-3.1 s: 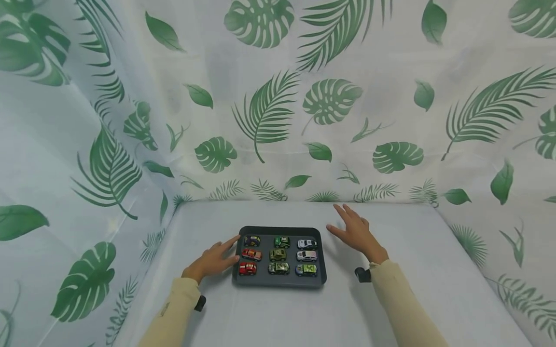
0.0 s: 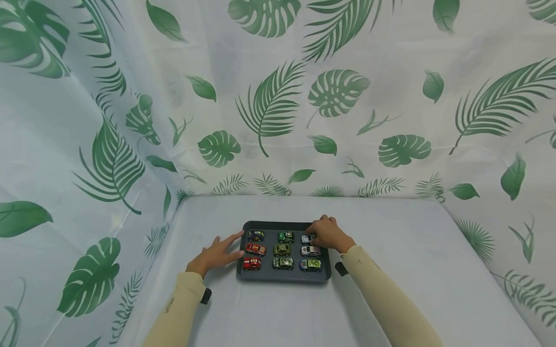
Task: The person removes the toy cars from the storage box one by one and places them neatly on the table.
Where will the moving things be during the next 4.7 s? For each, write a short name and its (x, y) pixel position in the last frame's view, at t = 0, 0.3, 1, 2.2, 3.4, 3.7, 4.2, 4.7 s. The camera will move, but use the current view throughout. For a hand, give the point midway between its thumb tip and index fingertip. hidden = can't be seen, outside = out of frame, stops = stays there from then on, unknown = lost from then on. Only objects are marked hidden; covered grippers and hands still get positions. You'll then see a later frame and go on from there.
black and blue toy car: (255, 235) (255, 235) (255, 235) (254, 233) (321, 215) (336, 218) (341, 232) (338, 237)
right hand: (317, 238) (316, 237) (274, 230) (262, 233) (328, 217) (343, 220) (349, 234) (347, 238)

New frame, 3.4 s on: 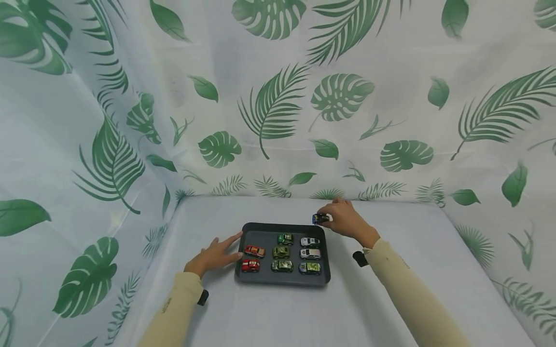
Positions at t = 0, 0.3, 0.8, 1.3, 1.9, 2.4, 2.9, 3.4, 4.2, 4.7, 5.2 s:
black and blue toy car: (321, 219) (336, 222) (341, 236) (338, 241) stops
right hand: (328, 221) (343, 224) (348, 238) (346, 242) (344, 242) (342, 231) (334, 222) (308, 218) (271, 229) (261, 242) (261, 251)

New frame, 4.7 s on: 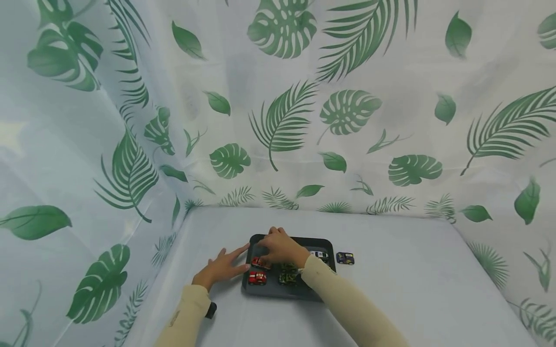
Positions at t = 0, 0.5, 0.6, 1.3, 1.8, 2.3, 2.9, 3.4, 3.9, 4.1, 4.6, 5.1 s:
orange toy car: (261, 263) (258, 261) (259, 260) (258, 260) (264, 257) (286, 245) (314, 241) (333, 243) (348, 255) (348, 263) (346, 272) (346, 274)
right hand: (268, 254) (268, 263) (268, 263) (268, 261) (274, 256) (295, 246) (322, 243) (342, 245) (358, 257) (358, 263) (357, 271) (358, 273)

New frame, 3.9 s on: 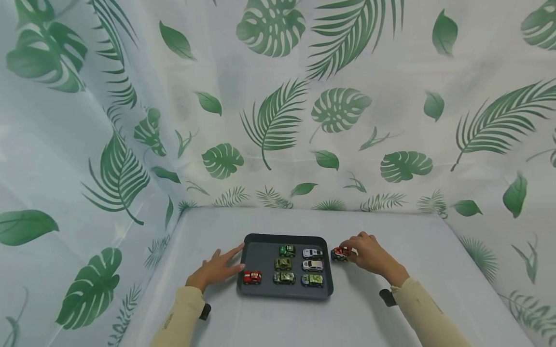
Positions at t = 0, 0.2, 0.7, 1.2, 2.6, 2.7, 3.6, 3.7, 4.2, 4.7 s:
orange toy car: (341, 252) (342, 260) (340, 269) stops
right hand: (352, 253) (352, 260) (351, 268) (352, 269) (325, 236) (321, 235) (287, 236) (284, 237) (270, 245) (263, 257)

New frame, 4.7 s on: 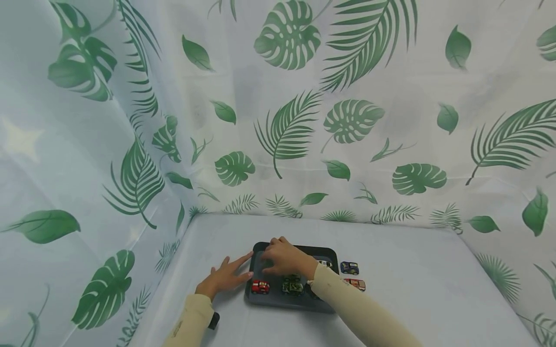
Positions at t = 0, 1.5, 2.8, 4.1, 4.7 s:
red toy car: (260, 287) (258, 287) (270, 281) (311, 270) (338, 274)
right hand: (271, 267) (268, 286) (281, 280) (319, 270) (347, 276)

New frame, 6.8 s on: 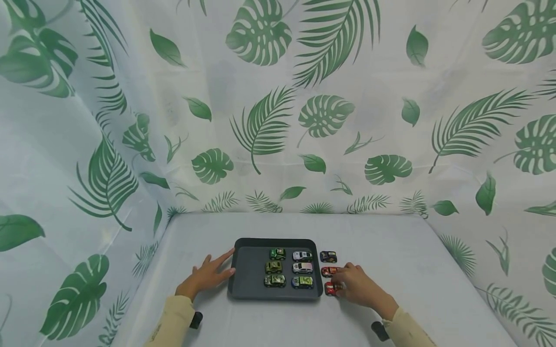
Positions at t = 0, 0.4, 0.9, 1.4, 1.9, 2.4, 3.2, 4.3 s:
right hand: (343, 289) (342, 289) (341, 281) (339, 269) (331, 262) (319, 255) (301, 243) (282, 241)

